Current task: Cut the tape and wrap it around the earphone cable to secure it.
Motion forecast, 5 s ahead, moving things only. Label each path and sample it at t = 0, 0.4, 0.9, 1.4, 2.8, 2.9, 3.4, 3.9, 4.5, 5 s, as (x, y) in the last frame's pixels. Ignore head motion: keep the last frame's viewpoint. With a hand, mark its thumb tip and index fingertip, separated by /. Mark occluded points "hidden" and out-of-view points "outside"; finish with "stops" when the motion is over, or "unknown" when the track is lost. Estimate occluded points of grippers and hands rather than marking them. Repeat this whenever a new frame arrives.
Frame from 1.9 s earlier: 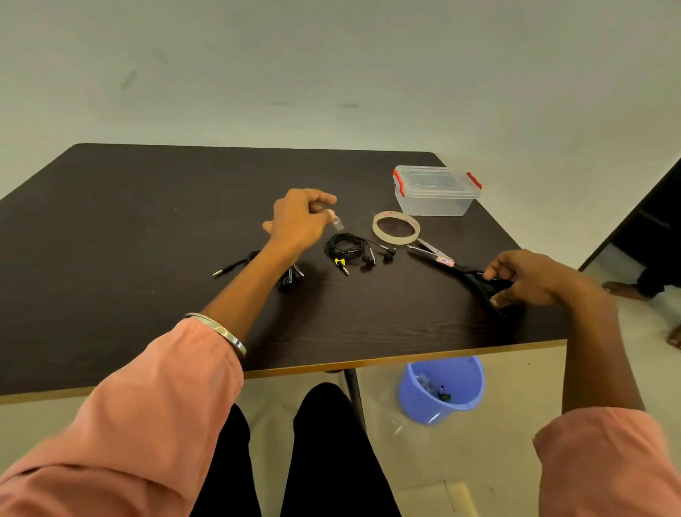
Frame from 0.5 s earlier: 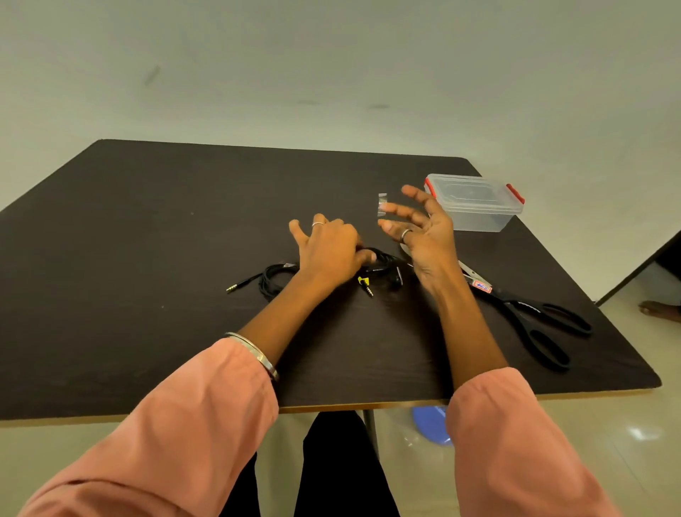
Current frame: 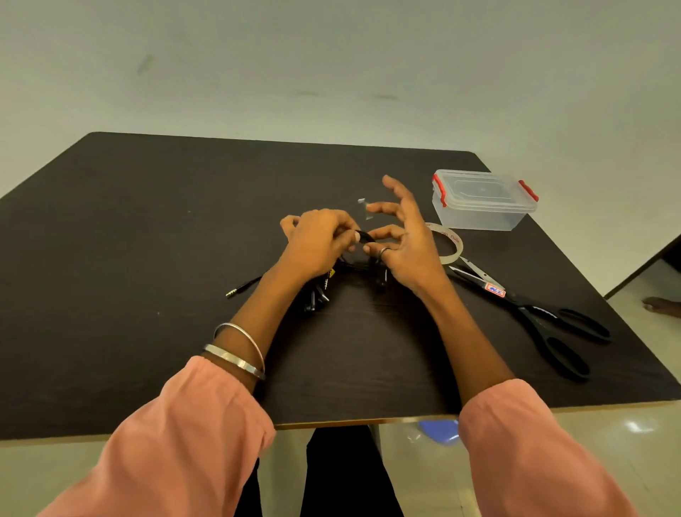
small piece of clear tape: (365, 208) (365, 198) (354, 209) (354, 213) hidden hidden hidden hidden hidden (364, 226)
left hand: (352, 226)/(358, 231) (352, 227)/(354, 221) (355, 221)/(357, 217) (356, 222)/(353, 206) (356, 223)/(361, 214) (360, 224)/(366, 220) (360, 225)/(357, 242) (358, 225)/(356, 242) (358, 237)/(363, 231) (359, 226)/(350, 201)
right hand: (364, 247)/(386, 179) (367, 230)/(396, 176) (371, 226)/(390, 184) (370, 221)/(390, 182) (371, 235)/(369, 231) (371, 234)/(367, 231) (370, 234)/(365, 218) (364, 231)/(363, 226) (370, 229)/(368, 231) (389, 215)/(388, 206)

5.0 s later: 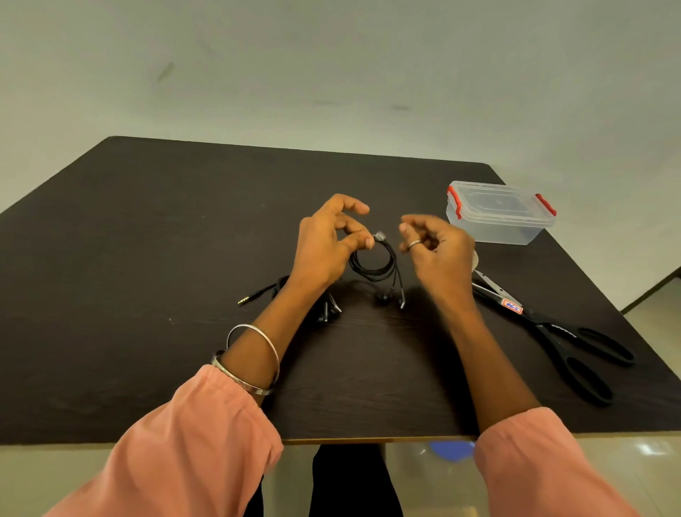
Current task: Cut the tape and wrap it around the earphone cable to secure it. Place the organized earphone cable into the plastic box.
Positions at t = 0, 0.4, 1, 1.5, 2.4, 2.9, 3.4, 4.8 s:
coiled black earphones with yellow-marked plug: (373, 260) (371, 259) (370, 254) (369, 271) (375, 276) stops
clear plastic box with red latches: (498, 223) (498, 223) (498, 223) (498, 223) (498, 223) (498, 223) (477, 202) (290, 227)
clear plastic lid: (500, 203) (500, 203) (500, 203) (500, 203) (500, 203) (500, 203) (481, 180) (286, 205)
left hand: (373, 236)/(366, 211) (369, 235)/(358, 211) (366, 224)/(370, 223) (353, 251)/(355, 244) (349, 249)/(352, 238) (454, 196)/(450, 202) (437, 177)/(434, 178) (224, 208)/(224, 207)
right hand: (404, 226)/(403, 217) (375, 243)/(376, 229) (387, 237)/(384, 225) (387, 256)/(387, 253) (411, 234)/(409, 242) (561, 197)/(578, 200) (519, 188)/(536, 183) (352, 218)/(345, 224)

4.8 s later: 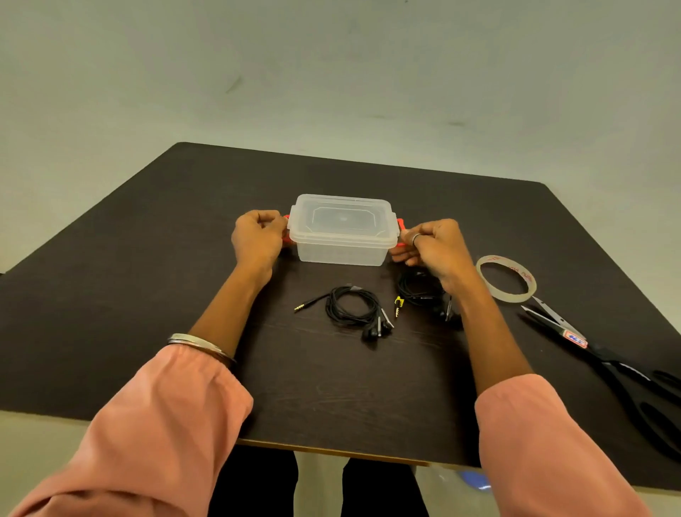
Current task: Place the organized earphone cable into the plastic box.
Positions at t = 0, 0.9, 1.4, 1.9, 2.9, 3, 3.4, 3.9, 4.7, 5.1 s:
coiled black earphones with yellow-marked plug: (421, 288) (421, 288) (421, 288) (421, 288) (416, 265) (416, 239) (384, 154) (381, 167) (331, 177) (336, 221)
coiled plain black earphones: (352, 307) (352, 307) (352, 307) (352, 307) (321, 243) (305, 214) (311, 178) (321, 219) (308, 232) (308, 232)
clear plastic box with red latches: (343, 240) (331, 235) stops
clear plastic lid: (343, 219) (360, 184) (425, 219) (418, 230) stops
left hand: (282, 218)/(281, 216) (318, 252)/(275, 184) (313, 249)/(282, 188) (308, 217)/(301, 215) (319, 219)/(318, 208) (300, 183)/(302, 176) (301, 147)/(296, 151) (313, 197)/(303, 199) (295, 210)/(292, 205) (287, 202)/(288, 199)
right hand: (405, 235)/(397, 240) (411, 202)/(405, 194) (460, 220)/(448, 238) (427, 233)/(422, 229) (416, 248)/(418, 237) (414, 223)/(415, 209) (393, 135)/(394, 121) (391, 150)/(394, 140) (349, 170)/(350, 161) (351, 213)/(346, 207)

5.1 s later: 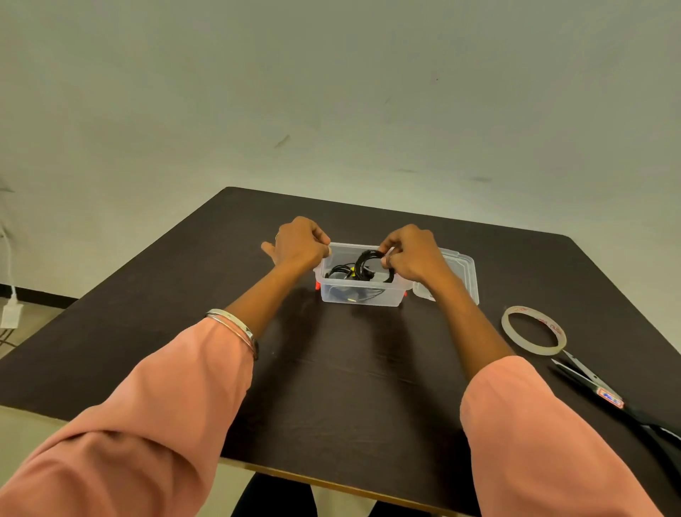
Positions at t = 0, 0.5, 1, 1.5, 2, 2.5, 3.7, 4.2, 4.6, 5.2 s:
clear plastic box with red latches: (363, 277) (363, 277) (363, 277) (363, 277) (363, 277) (363, 277) (363, 282) (366, 282) (488, 266) (577, 289)
clear plastic lid: (452, 276) (452, 276) (452, 276) (457, 274) (442, 207) (368, 254) (364, 262) (368, 262) (496, 247) (584, 271)
left hand: (326, 246)/(328, 244) (325, 242)/(327, 242) (411, 230)/(413, 236) (422, 255)/(425, 256) (387, 160)/(394, 196) (326, 241)/(319, 250) (320, 258)/(318, 277) (322, 256)/(321, 272) (426, 215)/(435, 243) (529, 228)/(521, 249)
right hand: (385, 259)/(379, 253) (389, 263)/(400, 254) (474, 265)/(477, 268) (466, 282)/(476, 269) (466, 221)/(473, 190) (397, 282)/(378, 261) (407, 263)/(407, 278) (405, 266)/(406, 280) (534, 255)/(546, 251) (626, 284)/(635, 280)

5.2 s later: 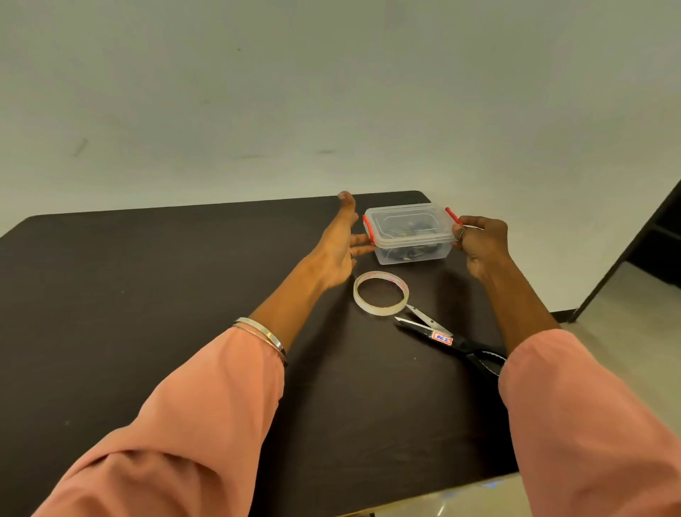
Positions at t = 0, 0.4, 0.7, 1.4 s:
black-handled scissors: (463, 346) (463, 346) (463, 346) (521, 334)
left hand: (346, 194)/(358, 215) (375, 247)/(359, 236) (379, 313)/(377, 292) (372, 302)/(378, 307)
right hand: (449, 225)/(458, 220) (456, 237)/(467, 232) (417, 311)/(433, 312) (480, 301)/(494, 305)

